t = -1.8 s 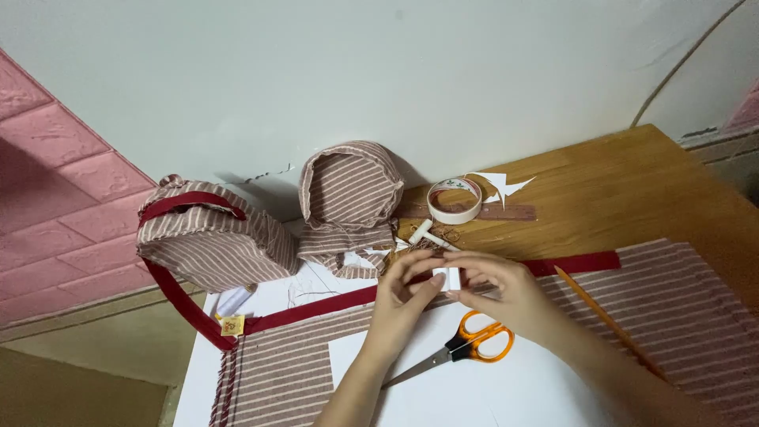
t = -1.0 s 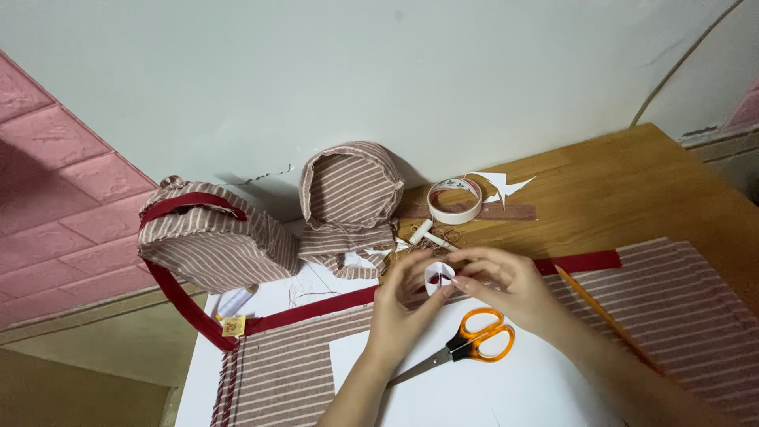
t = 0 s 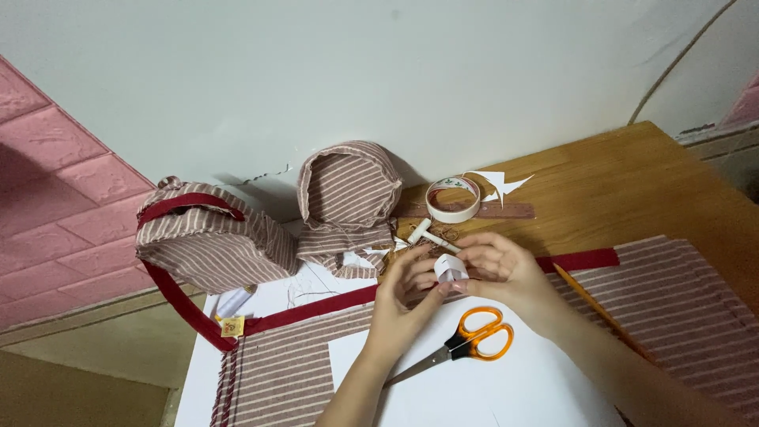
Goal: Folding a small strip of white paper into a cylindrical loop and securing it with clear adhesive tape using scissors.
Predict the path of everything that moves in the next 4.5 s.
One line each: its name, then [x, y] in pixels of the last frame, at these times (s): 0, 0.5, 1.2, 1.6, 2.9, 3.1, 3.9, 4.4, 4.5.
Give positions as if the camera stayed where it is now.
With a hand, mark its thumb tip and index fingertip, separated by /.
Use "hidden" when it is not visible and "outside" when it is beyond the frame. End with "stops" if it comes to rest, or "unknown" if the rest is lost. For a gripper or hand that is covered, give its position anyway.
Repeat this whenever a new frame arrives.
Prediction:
right hand: [457, 291]/[459, 247] [452, 299]/[458, 253] [453, 302]/[460, 254] [455, 300]/[462, 251] [456, 289]/[451, 255] [455, 286]/[451, 253] [456, 284]/[439, 263] [449, 305]/[437, 261] [450, 304]/[437, 263]

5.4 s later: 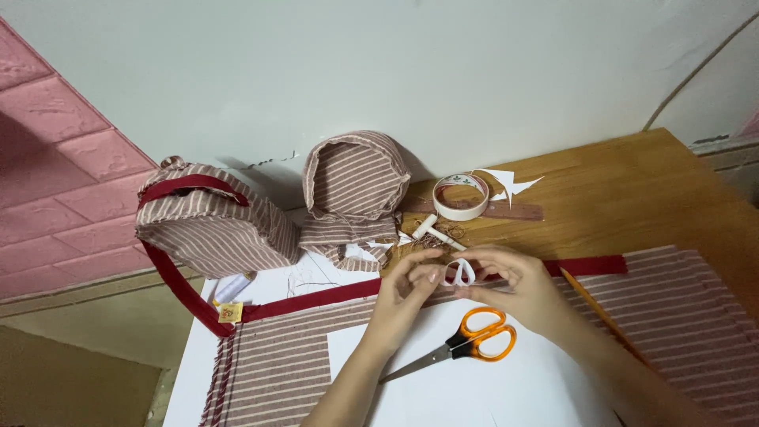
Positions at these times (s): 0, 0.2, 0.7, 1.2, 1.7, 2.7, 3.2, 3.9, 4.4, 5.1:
left hand: [439, 273]/[443, 253] [452, 287]/[445, 253] [458, 293]/[443, 249] [459, 297]/[443, 249] [453, 294]/[437, 248] [457, 291]/[441, 249] stops
right hand: [461, 296]/[456, 257] [459, 298]/[456, 259] [457, 304]/[456, 262] [456, 305]/[455, 260] [456, 300]/[451, 256] [456, 302]/[449, 256] [458, 300]/[454, 251] [458, 300]/[473, 266] [460, 299]/[477, 267] [467, 280]/[468, 250]

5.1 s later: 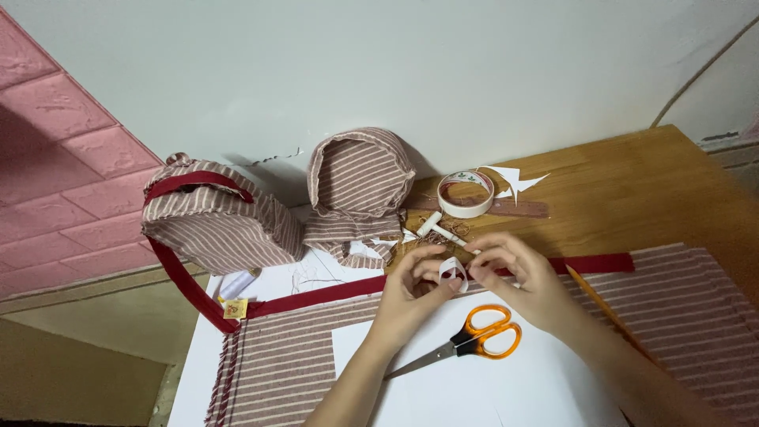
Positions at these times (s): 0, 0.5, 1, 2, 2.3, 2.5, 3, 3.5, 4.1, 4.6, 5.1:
left hand: [461, 286]/[445, 247] [458, 282]/[441, 247] [458, 288]/[443, 252] [461, 289]/[445, 251] [461, 289]/[447, 252] [459, 289]/[446, 253] [459, 289]/[446, 253] [464, 289]/[456, 257] stops
right hand: [472, 277]/[473, 247] [463, 299]/[453, 251] [462, 297]/[452, 255] [456, 302]/[448, 258] [457, 302]/[447, 260] [459, 300]/[449, 260] [461, 298]/[449, 259] [463, 295]/[452, 259] [462, 295]/[453, 260] [466, 297]/[458, 264] [467, 295]/[459, 263]

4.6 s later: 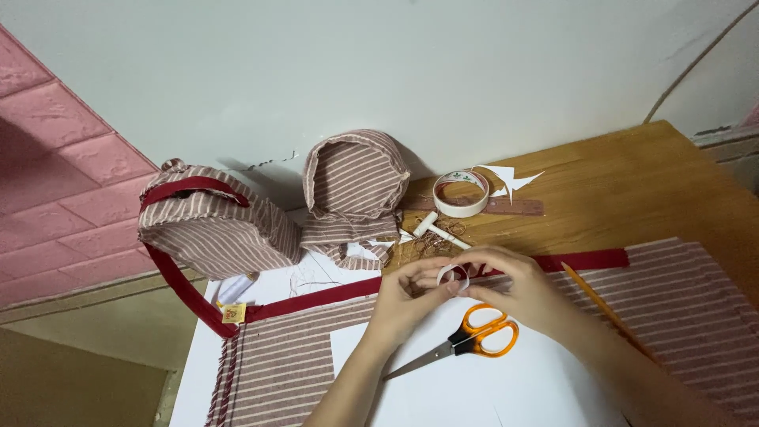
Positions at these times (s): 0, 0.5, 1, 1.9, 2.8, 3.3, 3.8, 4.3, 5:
small white paper strip loop: [453, 279] [453, 278] [447, 272] [442, 262] [448, 263] stops
left hand: [463, 290]/[453, 259] [461, 289]/[451, 258] [456, 284]/[443, 251] [441, 269]/[441, 243] [447, 275]/[444, 249] [451, 278]/[441, 247] [451, 275]/[449, 250] [449, 277]/[445, 247] [450, 276]/[443, 244]
right hand: [462, 295]/[454, 263] [464, 294]/[455, 262] [456, 301]/[451, 252] [455, 296]/[459, 266] [460, 281]/[455, 247] [458, 284]/[457, 251] [454, 299]/[456, 242] [454, 297]/[462, 235] [451, 295]/[458, 235]

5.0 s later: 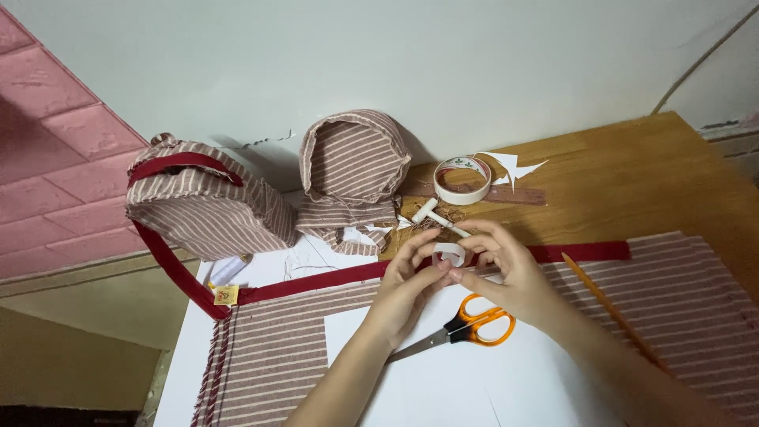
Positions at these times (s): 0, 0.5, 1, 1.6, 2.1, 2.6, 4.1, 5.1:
left hand: [449, 264]/[442, 231] [450, 269]/[442, 235] [433, 251]/[438, 231] [457, 273]/[447, 231] [448, 264]/[435, 228] [455, 269]/[437, 230] [453, 265]/[439, 232] [459, 273]/[450, 239]
right hand: [449, 283]/[458, 222] [453, 278]/[461, 223] [467, 258]/[467, 213] [463, 265]/[461, 212] [456, 278]/[474, 210] [454, 280]/[466, 212] [456, 273]/[466, 213] [456, 270]/[465, 211]

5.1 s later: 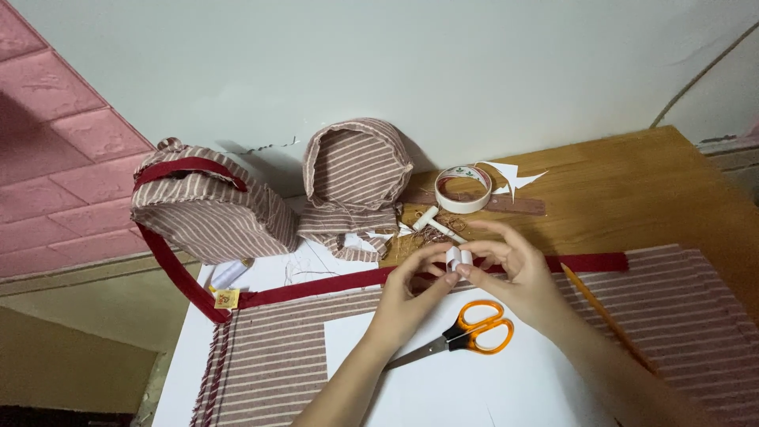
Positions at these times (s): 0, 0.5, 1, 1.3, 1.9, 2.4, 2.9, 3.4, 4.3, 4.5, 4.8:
left hand: [459, 281]/[450, 247] [457, 275]/[453, 248] [460, 279]/[452, 248] [460, 280]/[453, 249] [457, 279]/[450, 250] [457, 278]/[451, 249] [455, 274]/[447, 245] [458, 280]/[448, 249] [453, 275]/[445, 248] [463, 284]/[448, 247] [431, 257]/[441, 242]
right hand: [456, 278]/[465, 220] [462, 273]/[469, 221] [461, 275]/[468, 221] [459, 278]/[468, 222] [461, 278]/[471, 222] [460, 277]/[470, 221] [461, 274]/[474, 214] [459, 279]/[471, 217] [462, 277]/[483, 212] stops

